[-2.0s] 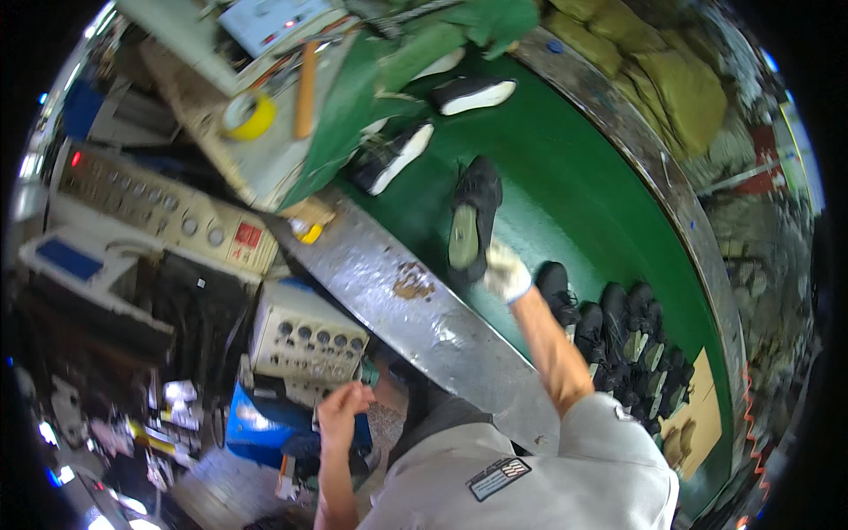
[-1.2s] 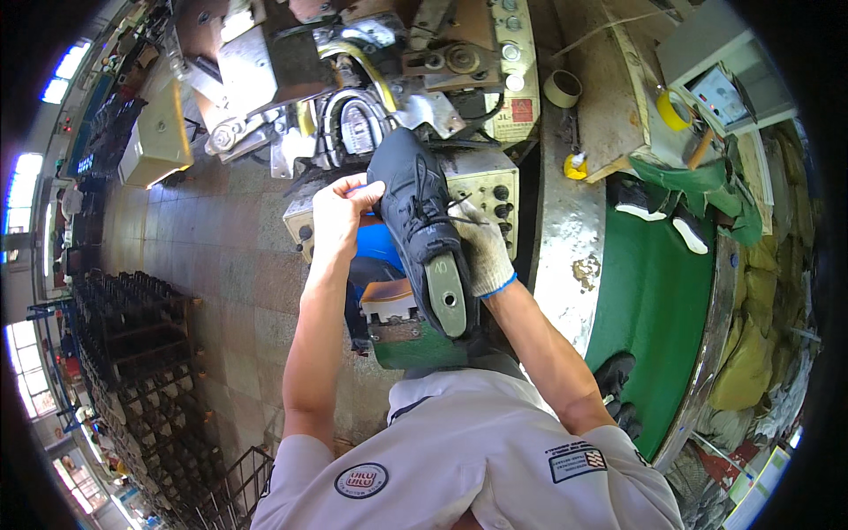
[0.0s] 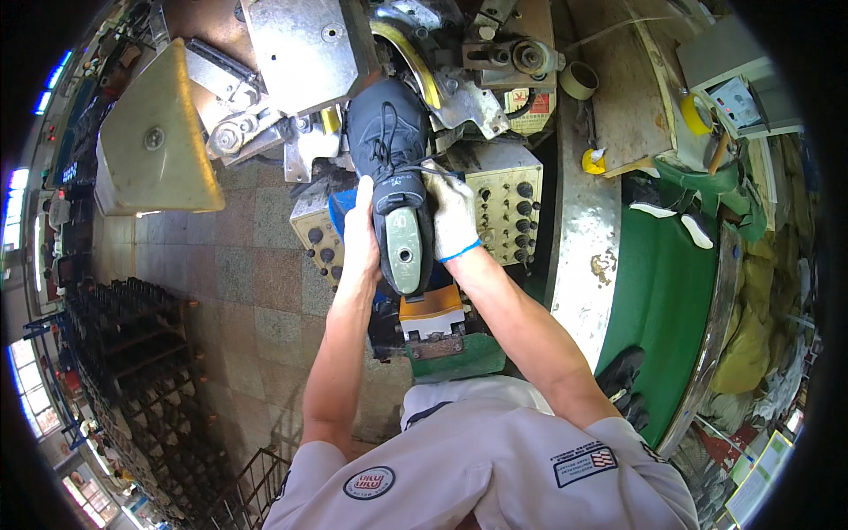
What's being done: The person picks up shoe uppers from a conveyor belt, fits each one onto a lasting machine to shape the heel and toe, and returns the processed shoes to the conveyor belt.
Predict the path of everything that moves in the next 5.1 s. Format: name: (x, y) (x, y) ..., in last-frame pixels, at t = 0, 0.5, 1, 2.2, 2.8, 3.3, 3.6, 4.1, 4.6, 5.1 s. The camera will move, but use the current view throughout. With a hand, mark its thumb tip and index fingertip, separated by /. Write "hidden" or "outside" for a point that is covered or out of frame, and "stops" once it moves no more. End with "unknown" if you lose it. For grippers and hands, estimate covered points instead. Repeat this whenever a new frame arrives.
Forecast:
black shoe upper on last: (395, 183) (402, 185) (387, 280) stops
black shoe upper on last: hidden hidden (382, 279) (505, 333) (617, 350) (630, 379) (630, 379) (630, 379) hidden hidden
black shoe upper on last: (649, 199) (649, 199) (649, 199) (649, 199) (649, 199) (649, 199) (648, 211) (649, 236) (550, 271) (429, 231)
left hand: (360, 182)/(396, 186) (370, 190)/(409, 195) (394, 285)/(371, 281) (424, 318)/(435, 310) (608, 320)/(595, 310) (538, 316)/(526, 311) (516, 330)/(503, 325) (517, 317)/(507, 316) (503, 191)/(510, 195) (368, 169)/(369, 168)
right hand: (427, 170)/(414, 166) (431, 164)/(418, 180) (584, 227)/(552, 216) (569, 272)/(505, 259) (652, 330)/(637, 324) (658, 324)/(656, 332) (639, 218)/(635, 233) (643, 240)/(637, 232) (574, 263)/(550, 243) (466, 208)/(452, 189)

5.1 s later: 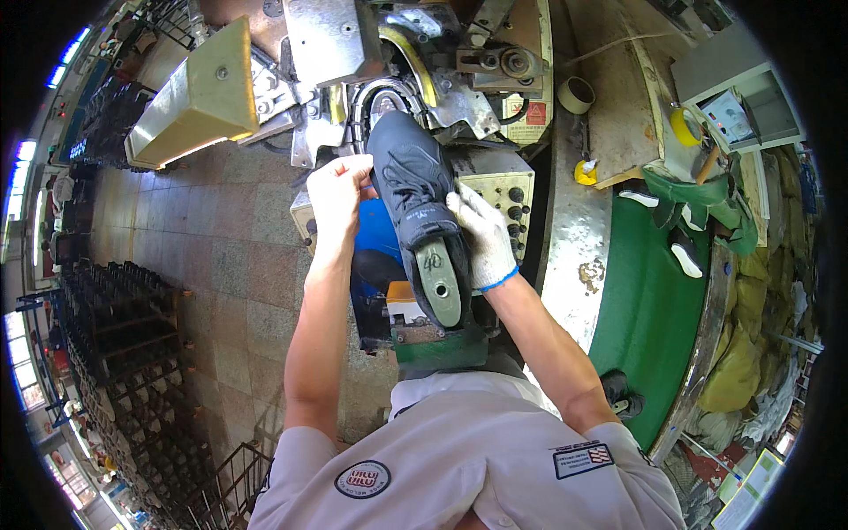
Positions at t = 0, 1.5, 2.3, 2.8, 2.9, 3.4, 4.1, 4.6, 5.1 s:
black shoe upper on last: (375, 272) (375, 272) (350, 314) (483, 290) (506, 297) (593, 369) (584, 348) stops
black shoe upper on last: (419, 216) (390, 199) (390, 199) (390, 199) (390, 199) (390, 199) hidden hidden hidden
black shoe upper on last: (637, 192) (637, 192) (637, 192) (637, 192) (637, 192) (637, 192) (627, 197) (628, 237) (523, 269)
left hand: (367, 160)/(369, 159) (387, 292)/(369, 289) (348, 350)/(329, 313) (451, 284)/(449, 264) (519, 276)/(517, 260) (551, 316)/(545, 306) (512, 342)/(504, 339) (518, 316)/(515, 311) (444, 180)/(444, 181)
right hand: (454, 197)/(443, 182) (563, 259)/(542, 242) (536, 277)/(522, 257) (561, 278)/(524, 259) (583, 291)/(557, 275) (636, 345)/(631, 357) (631, 195)/(633, 215) (629, 246)/(621, 235) (554, 267)/(532, 244)

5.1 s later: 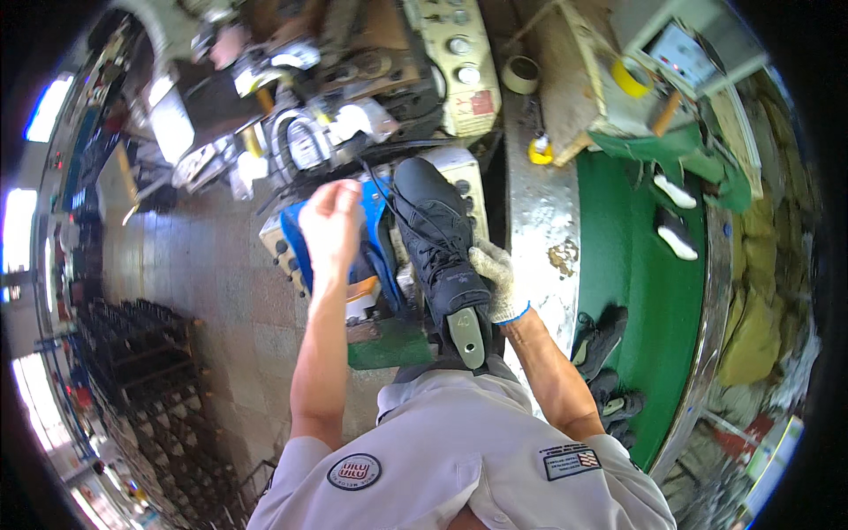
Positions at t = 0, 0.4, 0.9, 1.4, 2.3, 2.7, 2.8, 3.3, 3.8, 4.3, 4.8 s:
black shoe upper on last: hidden hidden hidden hidden hidden hidden hidden hidden hidden (366, 292) (368, 260)
black shoe upper on last: (441, 258) (355, 262) (324, 214) (308, 197) (321, 191) (313, 191) (313, 189) (318, 193) (330, 199) stops
left hand: (347, 187)/(354, 188) (310, 208)/(315, 195) (289, 181)/(290, 179) (287, 192)/(306, 189) (297, 195)/(330, 194) (291, 193)/(325, 199) (292, 190)/(325, 195) (294, 193)/(327, 198) (358, 288)/(338, 280) (376, 300)/(349, 289) (370, 280)/(356, 264)
right hand: (473, 252)/(455, 233) (396, 242)/(389, 226) (354, 194)/(349, 183) (333, 177)/(331, 173) (346, 174)/(340, 184) (341, 174)/(336, 176) (341, 174)/(335, 175) (343, 174)/(337, 185) (490, 235)/(466, 218) (477, 258)/(477, 246) (491, 252)/(489, 239)

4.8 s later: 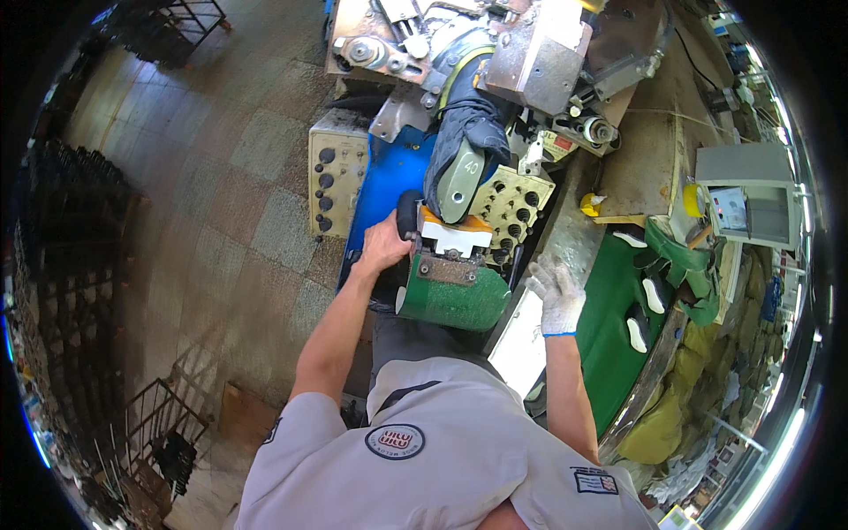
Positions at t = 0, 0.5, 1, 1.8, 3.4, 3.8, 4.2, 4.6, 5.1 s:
black shoe upper on last: (408, 216) (343, 272) (553, 341) (563, 389) hidden hidden hidden hidden hidden
black shoe upper on last: (637, 329) (637, 329) (637, 329) (634, 336) (491, 200) (461, 143) (449, 138) stops
left hand: (410, 238)/(397, 215) (334, 251)/(348, 229) (572, 301)/(558, 291) (521, 332)/(515, 324) (478, 127)/(469, 121) (453, 99)/(429, 65) (430, 115)/(452, 127) (431, 107)/(453, 126) (429, 116)/(448, 138)
right hand: (561, 269)/(554, 256) (552, 266)/(526, 225) (594, 330)/(583, 322) (625, 328)/(615, 338) (533, 187)/(514, 171) (502, 136)/(496, 124) (497, 126)/(484, 122) (491, 128)/(480, 124) (498, 131)/(475, 129)

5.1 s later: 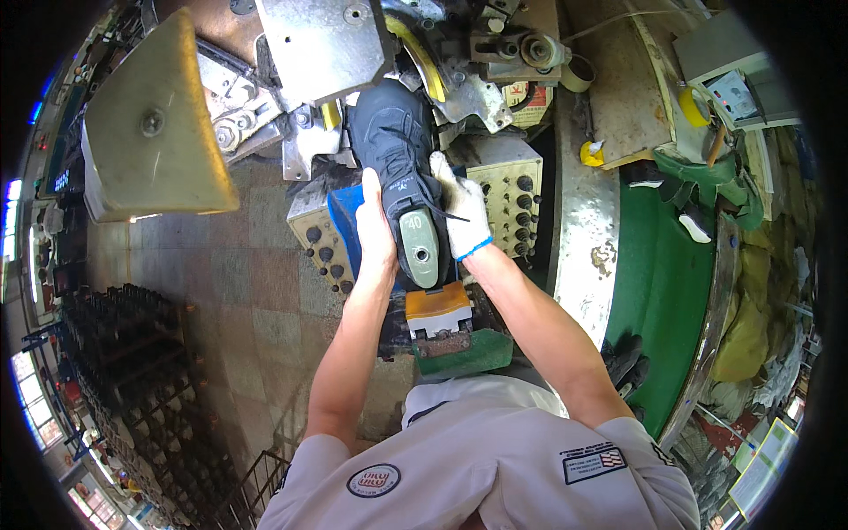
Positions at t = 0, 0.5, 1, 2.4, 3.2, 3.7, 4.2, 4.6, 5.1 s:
black shoe upper on last: hidden hidden (402, 263) (619, 352) (627, 365) hidden hidden hidden hidden
black shoe upper on last: (644, 175) (644, 175) (644, 175) (644, 175) (644, 175) (640, 195) (580, 275) (473, 241) (396, 181)
left hand: (368, 176)/(400, 184) (364, 183)/(397, 191) (411, 286)/(403, 281) (632, 325)/(618, 322) (552, 317)/(545, 315) (539, 330)/(532, 332) (550, 214)/(543, 205) (404, 187)/(405, 190) (354, 165)/(344, 151)
right hand: (440, 158)/(419, 164) (443, 157)/(428, 174) (583, 251)/(562, 242) (662, 343)/(649, 329) (643, 234)/(638, 244) (643, 194)/(640, 191) (597, 269)/(576, 261) (504, 220)/(487, 207) (426, 164)/(420, 150)

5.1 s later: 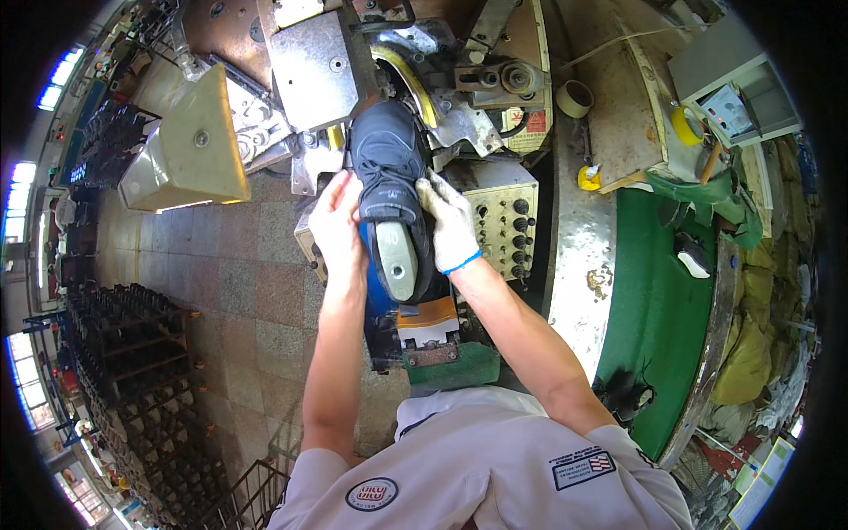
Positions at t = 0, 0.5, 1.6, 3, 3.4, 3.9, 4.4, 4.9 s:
black shoe upper on last: hidden hidden (417, 299) (558, 367) (606, 377) (612, 371) (620, 363) (630, 357)
left hand: (356, 183)/(348, 171) (367, 196)/(395, 195) (421, 303)/(409, 288) (530, 240)/(557, 256) (640, 310)/(636, 291) (635, 311)/(638, 292) (639, 303)/(643, 288) (653, 298)/(656, 288)
right hand: (422, 185)/(417, 172) (428, 183)/(417, 178) (580, 285)/(565, 271) (609, 336)/(579, 298) (648, 357)/(618, 302) (650, 351)/(627, 303) (657, 341)/(634, 299) (663, 334)/(645, 298)

